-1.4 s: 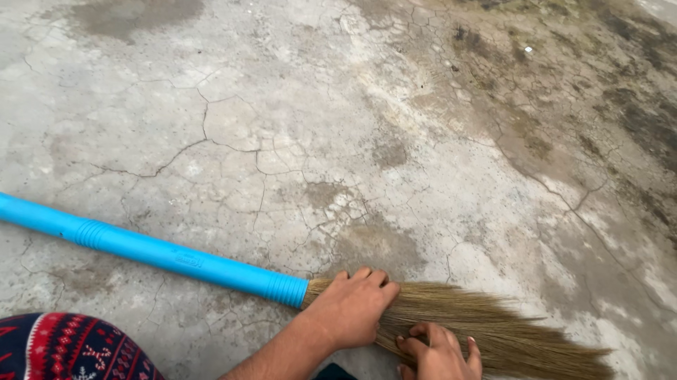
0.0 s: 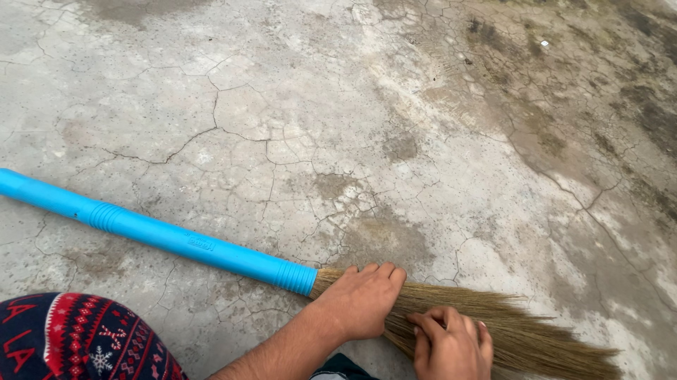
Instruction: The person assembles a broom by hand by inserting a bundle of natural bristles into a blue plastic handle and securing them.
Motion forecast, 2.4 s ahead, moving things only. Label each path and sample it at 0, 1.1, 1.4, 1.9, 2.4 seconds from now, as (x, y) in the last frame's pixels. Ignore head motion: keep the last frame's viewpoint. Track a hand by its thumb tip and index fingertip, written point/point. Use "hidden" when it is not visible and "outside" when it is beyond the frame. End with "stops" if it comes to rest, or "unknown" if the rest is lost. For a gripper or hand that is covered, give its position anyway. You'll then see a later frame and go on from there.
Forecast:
left hand: (374, 321)/(393, 288) (386, 315)/(397, 294) stops

